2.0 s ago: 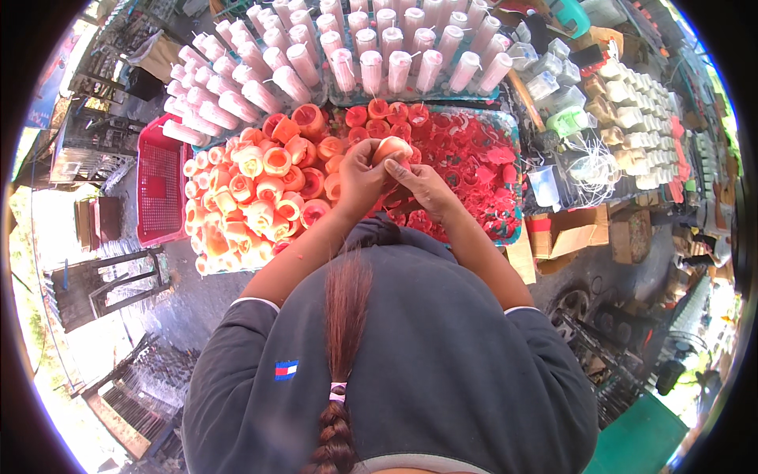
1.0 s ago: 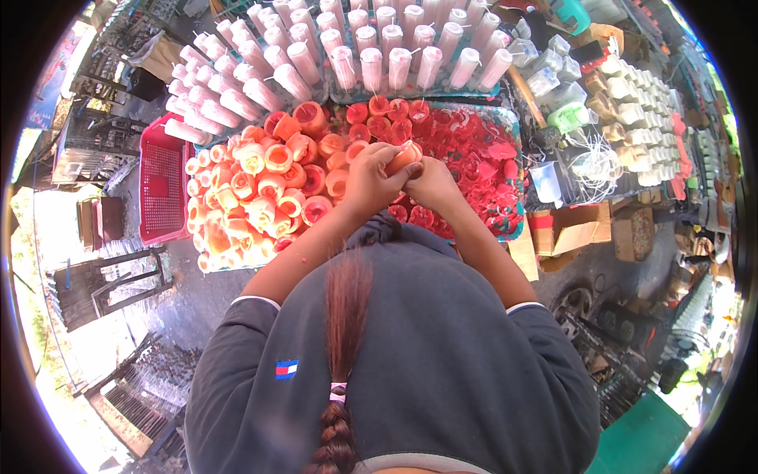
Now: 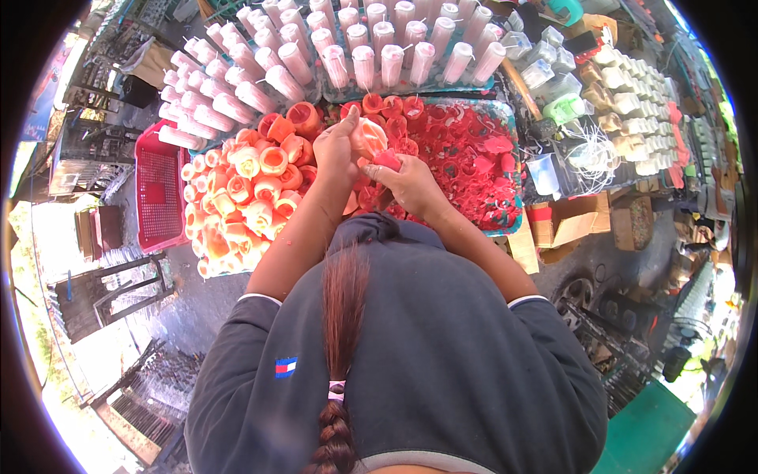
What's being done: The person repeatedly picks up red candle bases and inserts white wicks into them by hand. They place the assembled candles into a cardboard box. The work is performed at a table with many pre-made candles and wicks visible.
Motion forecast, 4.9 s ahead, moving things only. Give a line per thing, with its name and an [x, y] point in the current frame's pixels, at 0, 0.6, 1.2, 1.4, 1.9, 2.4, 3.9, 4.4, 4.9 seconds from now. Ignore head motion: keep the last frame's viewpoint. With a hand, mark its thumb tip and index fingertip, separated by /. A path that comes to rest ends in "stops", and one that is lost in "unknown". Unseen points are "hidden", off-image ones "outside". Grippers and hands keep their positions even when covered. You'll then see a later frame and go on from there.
orange rubber candle mold: [370, 137] [258, 101] [292, 149] [308, 161] hidden hidden hidden hidden hidden
small red candle: [387, 160] [389, 195] [500, 158] hidden hidden hidden hidden hidden hidden
orange rubber candle mold: [413, 108] [413, 108] [413, 108] [413, 108] [408, 107] [418, 112] [401, 145] [404, 147] [398, 147]
left hand: [351, 109]/[358, 118] [239, 93]/[253, 88] [308, 152]/[295, 144] [323, 160]/[306, 144] [334, 164]/[327, 149] [366, 171]/[364, 147] [365, 142]/[372, 156] [389, 147]/[387, 137] [382, 145]/[385, 141]
right hand: [367, 169]/[371, 175] [378, 198]/[389, 194] [491, 160]/[506, 154] [466, 136]/[477, 132] [412, 121]/[409, 100] [410, 122]/[419, 108] [394, 138]/[372, 141] [407, 134]/[383, 135] [408, 140]/[390, 135]

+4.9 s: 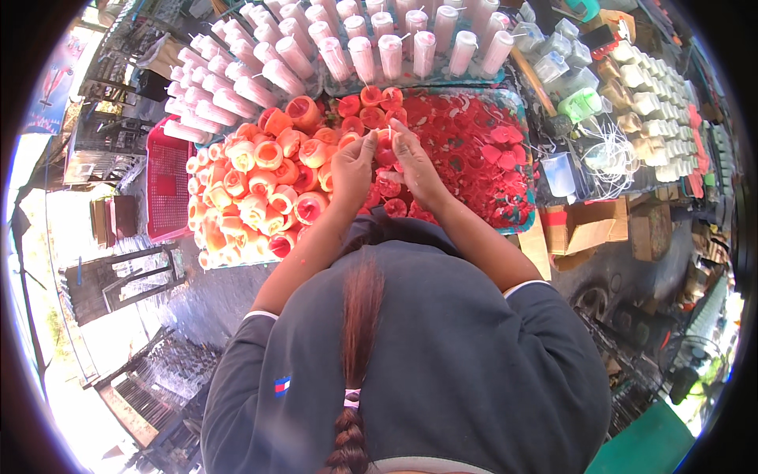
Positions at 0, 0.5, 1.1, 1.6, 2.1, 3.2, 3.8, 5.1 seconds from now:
orange rubber candle mold: [383, 139] [385, 131] [381, 135] [397, 142] [373, 148] [360, 140] [300, 135] [308, 130]
small red candle: hidden hidden [391, 146] [411, 156] [384, 165] [383, 166] [494, 147] hidden
left hand: [377, 139]/[382, 135] [372, 131]/[379, 121] [360, 124]/[381, 123] [383, 137]/[396, 139] [367, 132]/[369, 138] [354, 120]/[354, 121] [317, 138]/[291, 126] [387, 164]/[380, 150]
right hand: [404, 133]/[388, 129] [398, 134]/[392, 119] [402, 127]/[392, 131] [408, 128]/[396, 133] [375, 176]/[367, 184] [369, 182]/[364, 168] [489, 155]/[498, 137] [421, 185]/[426, 173]

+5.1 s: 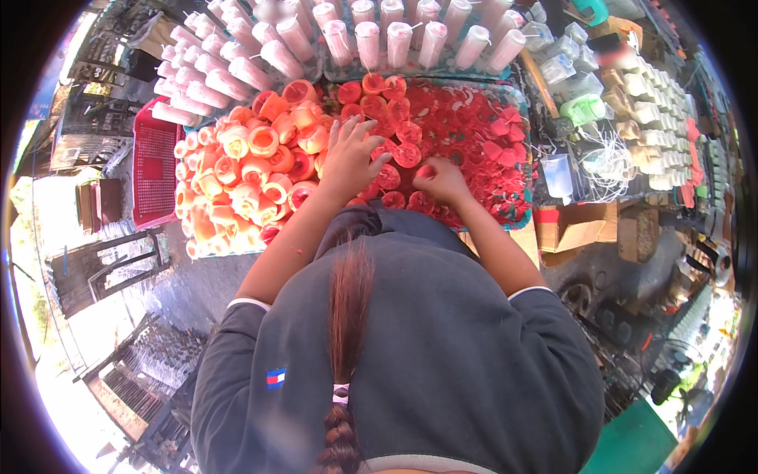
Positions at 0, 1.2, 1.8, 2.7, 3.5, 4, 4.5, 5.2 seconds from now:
orange rubber candle mold: [425, 174] [391, 144] [380, 143] [369, 138] [383, 150] [377, 151] [375, 162] [274, 122]
small red candle: hidden hidden hidden hidden [395, 149] [393, 176] [393, 190] [467, 156]
left hand: [387, 156]/[380, 141] [386, 147]/[382, 133] [370, 139]/[377, 141] [349, 119]/[364, 116] [372, 133]/[382, 137] [392, 146]/[380, 145] [364, 132]/[365, 131] [254, 103]/[261, 110]
right hand: [418, 177]/[424, 165] [415, 132]/[376, 127] [389, 131]/[373, 140] [385, 132]/[383, 120] [407, 131]/[392, 143] [391, 182]/[375, 181] [382, 204]/[373, 187] [459, 169]/[465, 151]

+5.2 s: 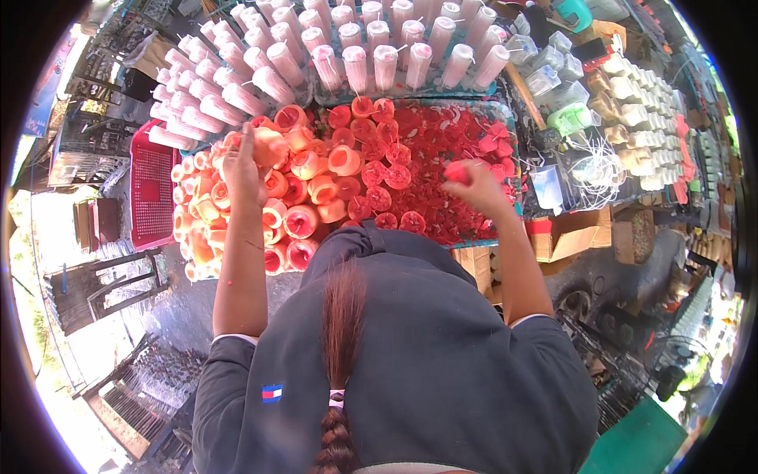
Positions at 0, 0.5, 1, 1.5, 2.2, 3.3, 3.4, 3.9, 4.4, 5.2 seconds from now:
orange rubber candle mold: [268, 147] [257, 165] [257, 165] hidden hidden hidden hidden hidden hidden hidden
orange rubber candle mold: [398, 177] [398, 177] [405, 188] [374, 169] [372, 173] [371, 177] [371, 176] [372, 169] [368, 170] [361, 166]
left hand: [248, 129]/[255, 136] [328, 181]/[311, 165] [344, 190]/[322, 155] [372, 172]/[370, 158] [359, 168]/[368, 171] [358, 175]/[366, 160] [357, 173]/[369, 163] [363, 170]/[364, 155] [350, 161]/[357, 155] [343, 165]/[353, 157]
right hand: [449, 188]/[455, 170] [445, 163]/[442, 142] [403, 195]/[404, 182] [391, 172]/[382, 149] [386, 150]/[364, 160] [386, 164]/[366, 166] [382, 168]/[367, 164] [380, 169]/[374, 150] [392, 162]/[379, 142] [377, 171]/[373, 148]

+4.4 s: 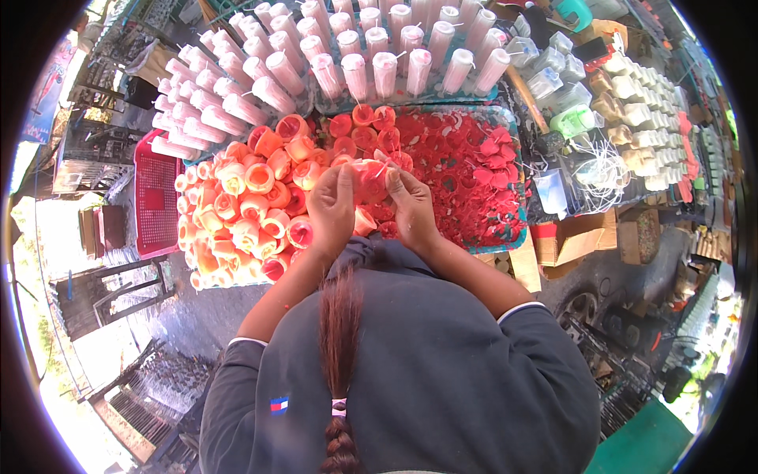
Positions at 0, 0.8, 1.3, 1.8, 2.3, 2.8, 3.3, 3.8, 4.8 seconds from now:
orange rubber candle mold: [368, 180] [362, 176] [365, 182] [367, 186] [372, 187] [384, 193] [390, 206] [377, 200] [376, 190]
small red candle: hidden hidden [369, 184] [377, 196] [383, 196] [398, 203] [397, 219] [391, 213] [385, 217]
left hand: [350, 172]/[358, 165] [344, 176]/[354, 167] [341, 172]/[356, 166] [347, 170]/[370, 173] [361, 182]/[376, 184] [381, 186]/[380, 189] [371, 188]/[383, 195] [386, 198]/[381, 190] [363, 160]/[368, 172]
right hand: [392, 172]/[380, 152] [378, 181]/[374, 158] [383, 173]/[379, 169] [387, 175]/[383, 189] [391, 174]/[379, 181] [397, 167]/[389, 174] [388, 166]/[394, 191] [393, 188]/[396, 211] [380, 231]/[376, 234]

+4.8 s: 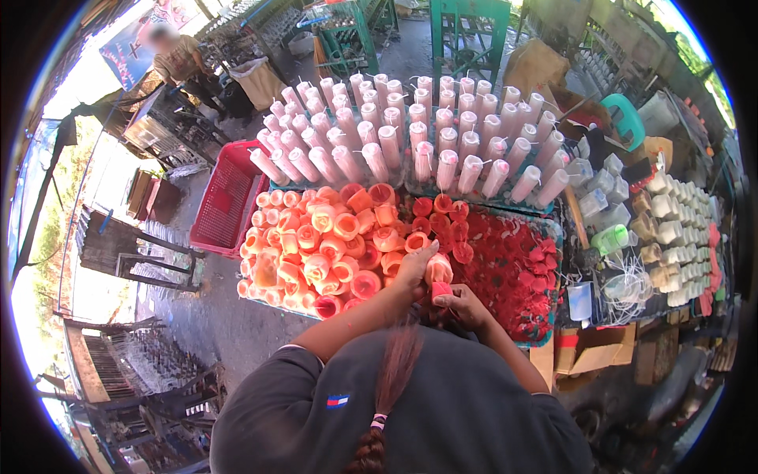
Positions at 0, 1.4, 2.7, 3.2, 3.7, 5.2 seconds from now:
left hand: [435, 241]/[436, 252] [390, 225]/[378, 210] unknown
right hand: [435, 301]/[430, 304] [454, 322]/[460, 301] [444, 325]/[447, 299] [445, 325]/[448, 300] [446, 325]/[449, 300] [439, 322]/[446, 305]

